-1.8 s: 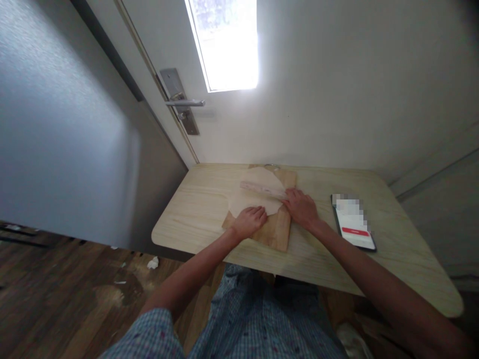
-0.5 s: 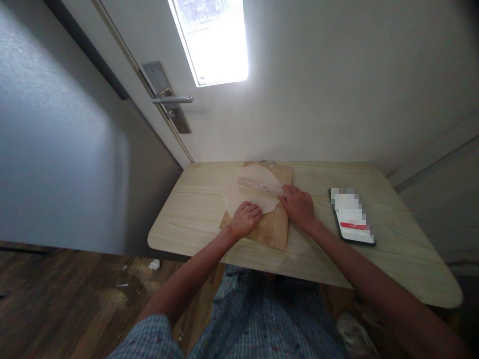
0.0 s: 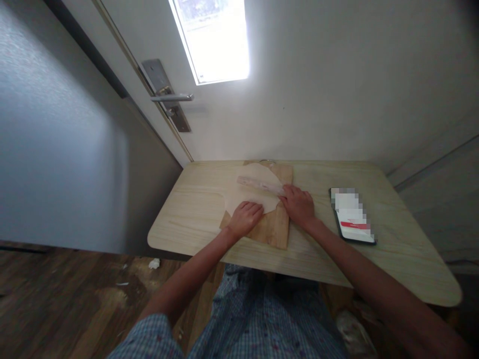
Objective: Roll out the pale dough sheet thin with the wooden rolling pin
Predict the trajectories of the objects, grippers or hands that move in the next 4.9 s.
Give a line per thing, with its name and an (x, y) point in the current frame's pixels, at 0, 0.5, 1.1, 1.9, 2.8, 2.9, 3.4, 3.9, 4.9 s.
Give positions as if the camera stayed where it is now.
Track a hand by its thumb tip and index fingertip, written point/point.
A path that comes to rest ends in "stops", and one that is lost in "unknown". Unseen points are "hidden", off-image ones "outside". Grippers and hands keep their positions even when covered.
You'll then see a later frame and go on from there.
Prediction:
wooden rolling pin: (268, 187) (268, 187) (269, 186) (274, 180) (262, 196) (262, 195) (264, 192) (265, 187) (262, 194)
pale dough sheet: (254, 191) (253, 191) (254, 187) (258, 206) stops
left hand: (264, 216)/(262, 212) (265, 215)/(262, 217) (257, 202)/(260, 201) (266, 206)/(257, 189) (246, 186)/(245, 178) (247, 186)/(246, 177) (249, 182)/(250, 170) (250, 173)/(250, 163) (249, 191)/(242, 185)
right hand: (281, 197)/(283, 190) (281, 197)/(283, 189) (284, 194)/(285, 189) (285, 190)/(287, 188) (267, 201)/(268, 190) (267, 201)/(268, 188) (266, 195)/(266, 180) (266, 185)/(266, 172) (268, 196)/(267, 186)

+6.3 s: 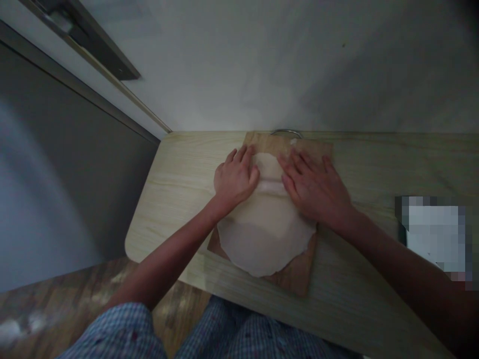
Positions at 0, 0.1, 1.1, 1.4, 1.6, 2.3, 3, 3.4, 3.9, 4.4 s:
wooden rolling pin: (277, 188) (277, 188) (280, 175) (282, 171) (283, 168) (276, 187) (275, 181) (276, 174) (276, 166) (278, 159)
left hand: (255, 167)/(253, 146) (255, 164)/(253, 145) (257, 137)/(257, 137) (259, 129)/(259, 137) (263, 124)/(260, 134) (251, 171)/(250, 163) (254, 161)/(250, 150) (258, 146)/(252, 138) (259, 130)/(256, 136) (263, 117)/(257, 129)
right hand: (284, 179)/(279, 157) (285, 176)/(279, 154) (286, 155)/(284, 137) (288, 148)/(286, 141) (289, 142)/(291, 143) (285, 184)/(285, 167) (280, 176)/(282, 157) (282, 162)/(281, 152) (281, 151)/(283, 148) (283, 136)/(286, 140)

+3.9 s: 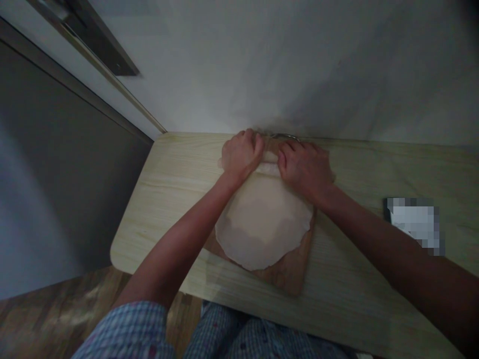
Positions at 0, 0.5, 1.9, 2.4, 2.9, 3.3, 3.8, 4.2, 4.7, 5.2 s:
wooden rolling pin: (275, 170) (276, 163) (276, 163) (276, 156) (277, 148) (278, 148) (273, 170) (273, 170) (276, 154) (277, 147)
left hand: (259, 134)/(255, 140) (263, 122)/(256, 133) (265, 142)/(261, 138) (268, 126)/(261, 136) (271, 115)/(262, 127) (270, 120)/(263, 131) (262, 163)/(258, 151) (264, 167)/(257, 151) (265, 136)/(259, 140) (262, 124)/(259, 133)
right hand: (281, 154)/(281, 152) (282, 140)/(284, 145) (280, 147)/(279, 147) (281, 132)/(280, 138) (280, 123)/(280, 134) (279, 127)/(279, 137) (271, 169)/(271, 156) (268, 175)/(270, 156) (271, 145)/(271, 142) (273, 128)/(273, 132)

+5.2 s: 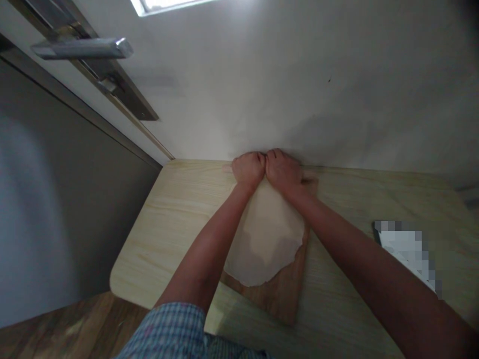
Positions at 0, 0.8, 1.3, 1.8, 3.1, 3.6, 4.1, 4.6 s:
wooden rolling pin: (272, 174) (272, 176) (268, 195) (266, 216) (411, 217) (296, 229) (284, 234) (285, 254)
pale dough sheet: (264, 231) (264, 231) (264, 231) (256, 239) (266, 255) (262, 251) (259, 262) (264, 254)
wooden cutting board: (269, 239) (269, 239) (269, 239) (269, 239) (269, 239) (265, 246) (267, 257) (268, 247)
left hand: (259, 154)/(256, 161) (261, 159)/(258, 163) (262, 208)/(252, 186) (238, 253)/(225, 233) (248, 210)/(250, 188) (280, 257)/(272, 227) (280, 298)/(275, 266) (263, 241)/(267, 231)
right hand: (268, 158)/(269, 160) (269, 165)/(269, 169) (268, 205)/(263, 189) (269, 224)/(263, 211) (416, 233)/(422, 207) (303, 236)/(296, 220) (290, 245)/(281, 228) (304, 257)/(299, 234)

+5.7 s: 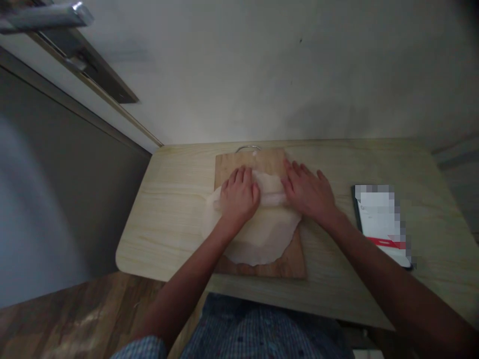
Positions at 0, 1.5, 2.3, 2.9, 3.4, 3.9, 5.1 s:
wooden rolling pin: (272, 200) (268, 195) (267, 190) (264, 174) (267, 170) (265, 182) (266, 175)
left hand: (255, 184)/(252, 170) (253, 186)/(250, 180) (254, 179)/(250, 167) (253, 148)/(251, 152) (256, 140)/(255, 145) (251, 165)/(250, 165) (254, 157)/(252, 157)
right hand: (284, 180)/(285, 161) (285, 183)/(284, 177) (280, 177)/(281, 160) (274, 152)/(278, 143) (274, 141)/(274, 141) (264, 167)/(266, 169) (262, 158)/(263, 160)

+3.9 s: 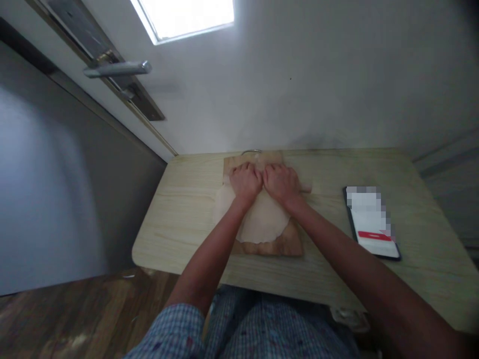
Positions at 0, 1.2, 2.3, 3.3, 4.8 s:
wooden rolling pin: (267, 184) (267, 179) (267, 172) (266, 187) (266, 168)
left hand: (255, 169)/(254, 170) (257, 163)/(255, 163) (257, 153)/(256, 157) (253, 183)/(244, 170) (255, 149)/(254, 154)
right hand: (265, 171)/(267, 173) (264, 164)/(265, 166) (266, 155)/(265, 157) (260, 186)/(259, 181) (262, 151)/(265, 155)

